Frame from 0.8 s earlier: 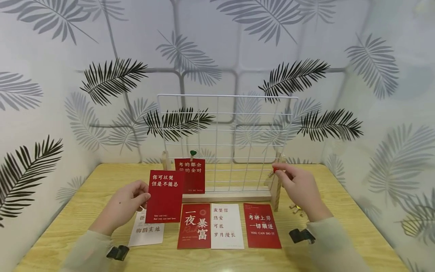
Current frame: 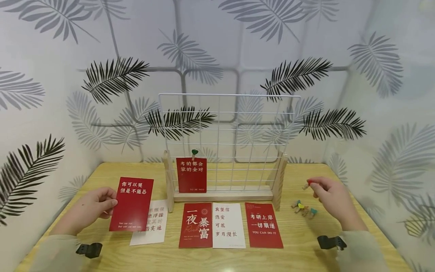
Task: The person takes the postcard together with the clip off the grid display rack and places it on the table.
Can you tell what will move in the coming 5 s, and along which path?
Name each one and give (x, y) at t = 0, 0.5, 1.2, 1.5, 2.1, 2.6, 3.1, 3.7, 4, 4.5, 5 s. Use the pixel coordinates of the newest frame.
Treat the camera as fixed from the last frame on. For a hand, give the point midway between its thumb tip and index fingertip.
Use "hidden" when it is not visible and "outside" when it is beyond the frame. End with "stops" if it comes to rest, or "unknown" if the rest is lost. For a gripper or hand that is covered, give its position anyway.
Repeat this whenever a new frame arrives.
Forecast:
red postcard reading 你可以哭 但是不能怂: (132, 204) (122, 210) (118, 213) (119, 217) (118, 218) (119, 219) (115, 223) stops
wooden clip with red heart: (307, 184) (313, 195) (320, 210) (320, 211) stops
left hand: (127, 197) (118, 201) (117, 203) (117, 207) (117, 207) (119, 204) (130, 197) (142, 187) (148, 184) (157, 184) (169, 180)
right hand: (303, 178) (307, 188) (315, 203) (314, 205) (314, 204) (312, 201) (302, 190) (285, 183) (273, 180) (258, 176) (242, 172)

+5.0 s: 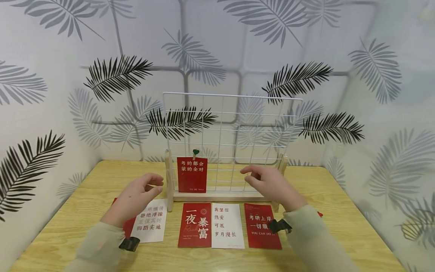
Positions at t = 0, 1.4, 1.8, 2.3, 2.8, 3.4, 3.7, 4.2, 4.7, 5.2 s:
red postcard reading 考的都会 蒙的全对: (192, 175) (192, 175) (196, 179) (197, 180) (194, 180) (192, 180) (190, 181) (185, 183) (178, 182) (167, 185)
wooden clip with green heart: (195, 153) (195, 153) (195, 153) (195, 153) (196, 154) (194, 155) (195, 153) (198, 156) (211, 160) (237, 172)
left hand: (169, 179) (186, 176) (190, 181) (188, 184) (185, 181) (182, 181) (181, 181) (174, 183) (168, 182) (157, 185)
right hand: (242, 173) (200, 152) (198, 152) (198, 151) (200, 152) (199, 152) (199, 150) (203, 152) (216, 156) (240, 167)

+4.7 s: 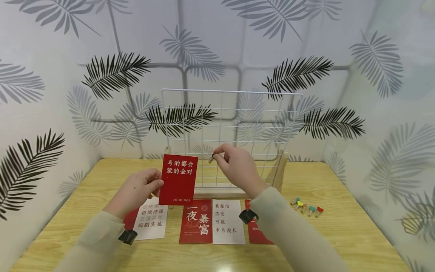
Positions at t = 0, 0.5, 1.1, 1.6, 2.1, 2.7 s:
red postcard reading 考的都会 蒙的全对: (178, 180) (167, 183) (148, 176) (138, 171) (151, 169) (158, 174)
wooden clip with green heart: (211, 158) (237, 169) (269, 180) (298, 183) (311, 192) (327, 206)
left hand: (168, 180) (158, 183) (142, 178) (134, 171) (147, 168) (155, 171)
right hand: (216, 154) (240, 164) (270, 174) (294, 176) (305, 185) (320, 199)

